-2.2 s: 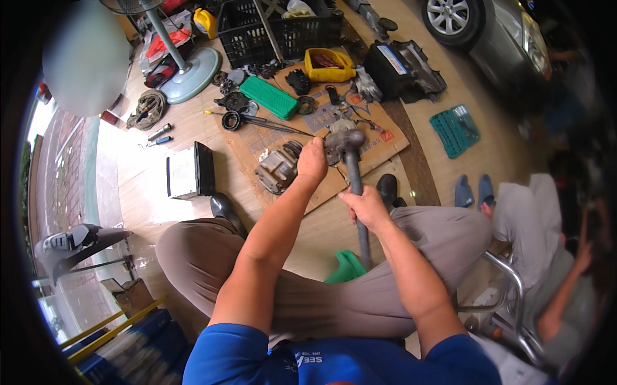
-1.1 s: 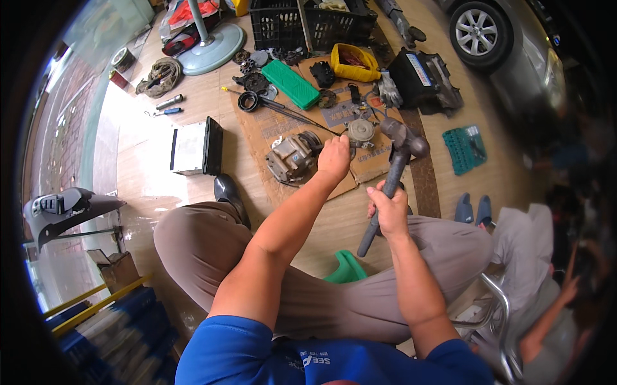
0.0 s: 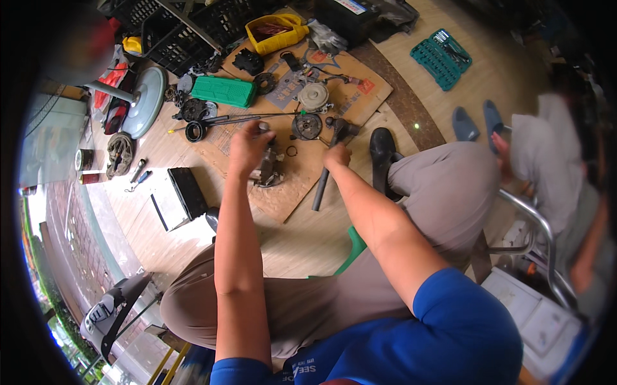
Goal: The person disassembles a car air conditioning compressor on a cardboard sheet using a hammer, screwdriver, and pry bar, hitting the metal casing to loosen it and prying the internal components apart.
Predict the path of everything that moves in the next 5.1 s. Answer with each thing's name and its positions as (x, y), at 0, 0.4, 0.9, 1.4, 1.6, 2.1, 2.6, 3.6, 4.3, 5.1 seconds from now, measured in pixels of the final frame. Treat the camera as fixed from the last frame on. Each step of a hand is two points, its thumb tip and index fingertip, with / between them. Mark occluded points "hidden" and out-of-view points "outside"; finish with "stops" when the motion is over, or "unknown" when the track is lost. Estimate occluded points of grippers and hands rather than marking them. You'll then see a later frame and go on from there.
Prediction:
steel chisel / pry bar: (262, 128) (270, 139) (279, 153) (272, 155) (277, 160) (294, 116) (275, 137) (245, 134) (246, 141) (293, 133)
metal AC compressor with pulley: (267, 166) (262, 155) (262, 158) (258, 155) (256, 154) (241, 159) (239, 156) (227, 157) (231, 154) (257, 179)
left hand: (272, 133)/(268, 128) (263, 159)/(240, 140) (270, 180)/(236, 162) (266, 178)/(236, 159) (262, 178)/(233, 159) (232, 170)/(220, 159) (228, 160)/(215, 161) (229, 155)/(205, 157) (241, 162)/(208, 152) (259, 182)/(256, 170)
right hand: (322, 144)/(331, 145) (281, 129)/(288, 135) (286, 161)/(289, 156) (269, 162)/(268, 163) (267, 164)/(275, 162) (288, 123)/(295, 133) (277, 138)/(281, 147) (242, 142)/(242, 138) (264, 145)/(264, 143) (315, 138)/(313, 132)

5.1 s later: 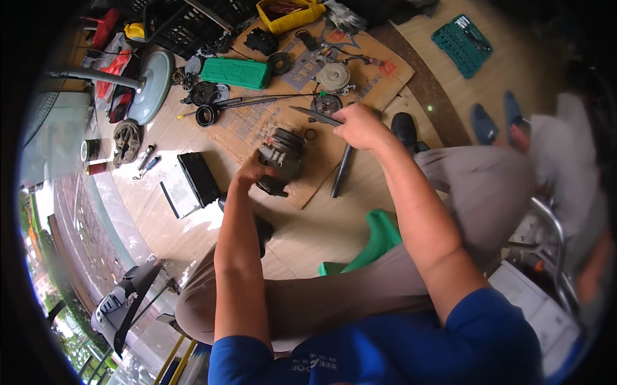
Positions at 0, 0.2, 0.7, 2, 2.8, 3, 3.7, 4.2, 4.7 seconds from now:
ball-peen hammer with grey handle: (346, 154) (346, 154) (346, 154) (346, 154) (346, 154) (346, 154) (346, 154) (358, 142) (353, 141)
steel chisel / pry bar: (323, 117) (333, 128) (325, 160) hidden (267, 107) (257, 106) (287, 120) (271, 133) (267, 128)
metal AC compressor with pulley: (280, 161) (291, 160) (275, 145) (282, 141) (275, 148) (282, 144) stops
left hand: (283, 165)/(279, 152) (282, 170)/(271, 143) (258, 139)/(248, 130) (262, 134)/(253, 138) (264, 127)/(254, 111) (286, 122)/(286, 112) (288, 123)/(284, 119) (276, 135)/(277, 131) (281, 130)/(274, 129)
right hand: (347, 124)/(344, 117) (352, 137)/(346, 132) (338, 165)/(336, 161) (299, 167)/(301, 164) (269, 120)/(280, 103) (271, 99)/(285, 86) (338, 107)/(339, 119) (353, 139)/(358, 138) (332, 137)/(341, 133)

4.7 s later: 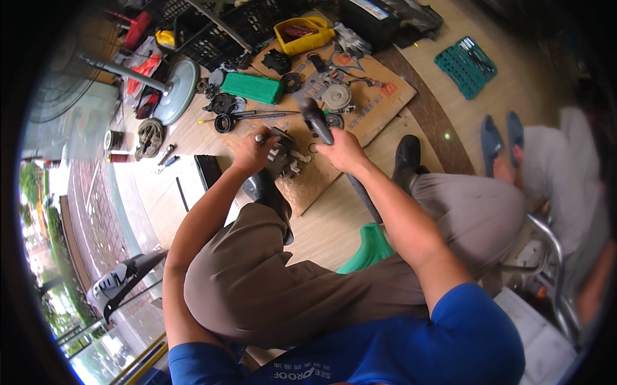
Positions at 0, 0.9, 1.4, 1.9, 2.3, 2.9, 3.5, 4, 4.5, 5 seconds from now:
ball-peen hammer with grey handle: (336, 150) (317, 143) (317, 140) (301, 169) (351, 111) (318, 146) (298, 157) (326, 112) (309, 123) (307, 133)
steel chisel / pry bar: (264, 138) (266, 136) (264, 141) (266, 152) (272, 147) (257, 139) (256, 138) (261, 138) (258, 138) (260, 143)
right hand: (319, 148)/(328, 145) (302, 150)/(309, 145) (300, 131)/(303, 134) (283, 163)/(286, 163) (346, 95)/(343, 97) (302, 129)/(300, 131) (285, 142)/(284, 144) (319, 95)/(325, 94) (301, 119)/(309, 118) (297, 131)/(303, 130)

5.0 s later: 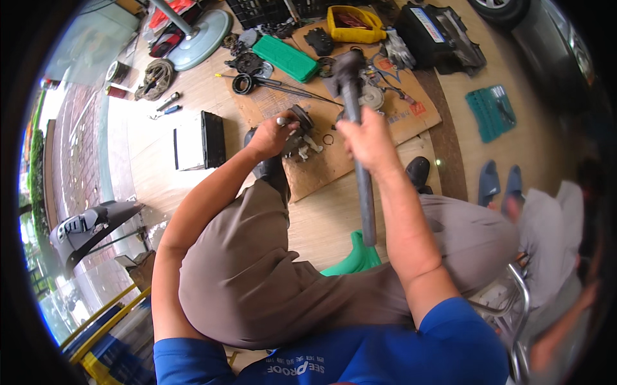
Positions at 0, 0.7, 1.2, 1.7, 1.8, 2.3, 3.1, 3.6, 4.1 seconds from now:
ball-peen hammer with grey handle: (358, 130) (361, 134) (377, 160) (372, 156) stops
steel chisel / pry bar: (284, 120) (272, 112) (266, 104) (301, 138) (304, 145) (319, 167) (314, 166) (317, 166) (322, 170)
left hand: (297, 125)/(294, 121) (284, 114)/(283, 113) (269, 97)/(272, 98) (306, 131)/(336, 115) (311, 148)/(339, 133) (281, 147)/(278, 120) (288, 143)/(274, 119) (284, 144)/(277, 118) (282, 142)/(276, 119)
right hand: (341, 123)/(347, 124) (346, 119)/(353, 121) (371, 152)/(378, 149) (326, 112)/(304, 129) (310, 126)/(299, 133) (315, 167)/(317, 176) (308, 158)/(311, 170) (306, 158)/(306, 172) (311, 162)/(310, 174)

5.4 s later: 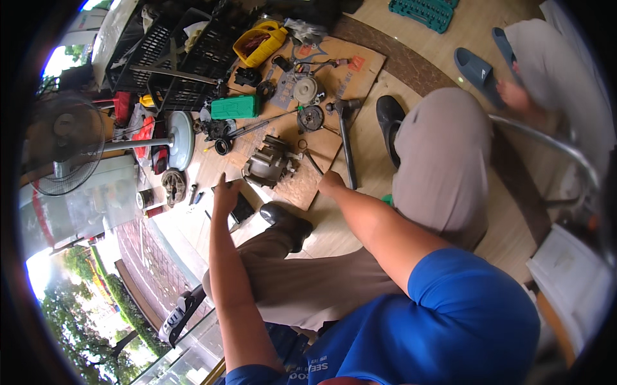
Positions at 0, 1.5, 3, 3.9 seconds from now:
steel chisel / pry bar: (317, 167) (319, 145) (311, 148) (225, 146)
metal AC compressor with pulley: (269, 163) (272, 143) (277, 133) (214, 196)
left hand: (240, 181)/(224, 175) (280, 136)/(255, 134) (292, 143)/(264, 119) (212, 195)/(192, 189)
right hand: (322, 179)/(325, 180) (318, 146)/(323, 152) (307, 146)/(308, 146) (245, 162)/(253, 161)

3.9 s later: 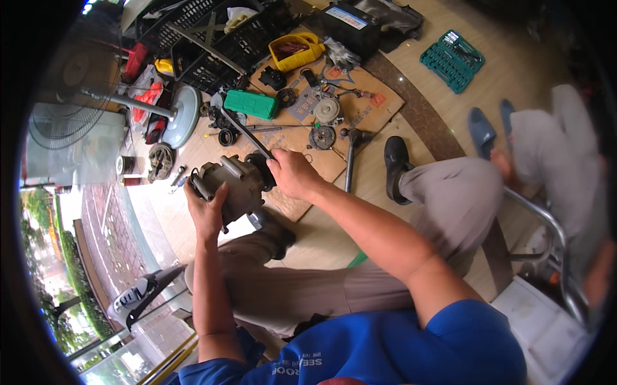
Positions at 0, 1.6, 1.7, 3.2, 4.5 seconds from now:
steel chisel / pry bar: (253, 140) (280, 174) (276, 173) (303, 179) (214, 172)
metal AC compressor with pulley: (232, 186) (253, 204) (253, 203) (259, 220) (259, 227)
left hand: (226, 184)/(202, 172) (260, 211)/(223, 198) (261, 211)/(223, 198) (233, 233)/(211, 207) (236, 218)/(251, 193)
right hand: (270, 161)/(276, 163) (309, 207)/(303, 183) (308, 208)/(301, 183) (302, 179)/(295, 196) (274, 241)/(256, 163)

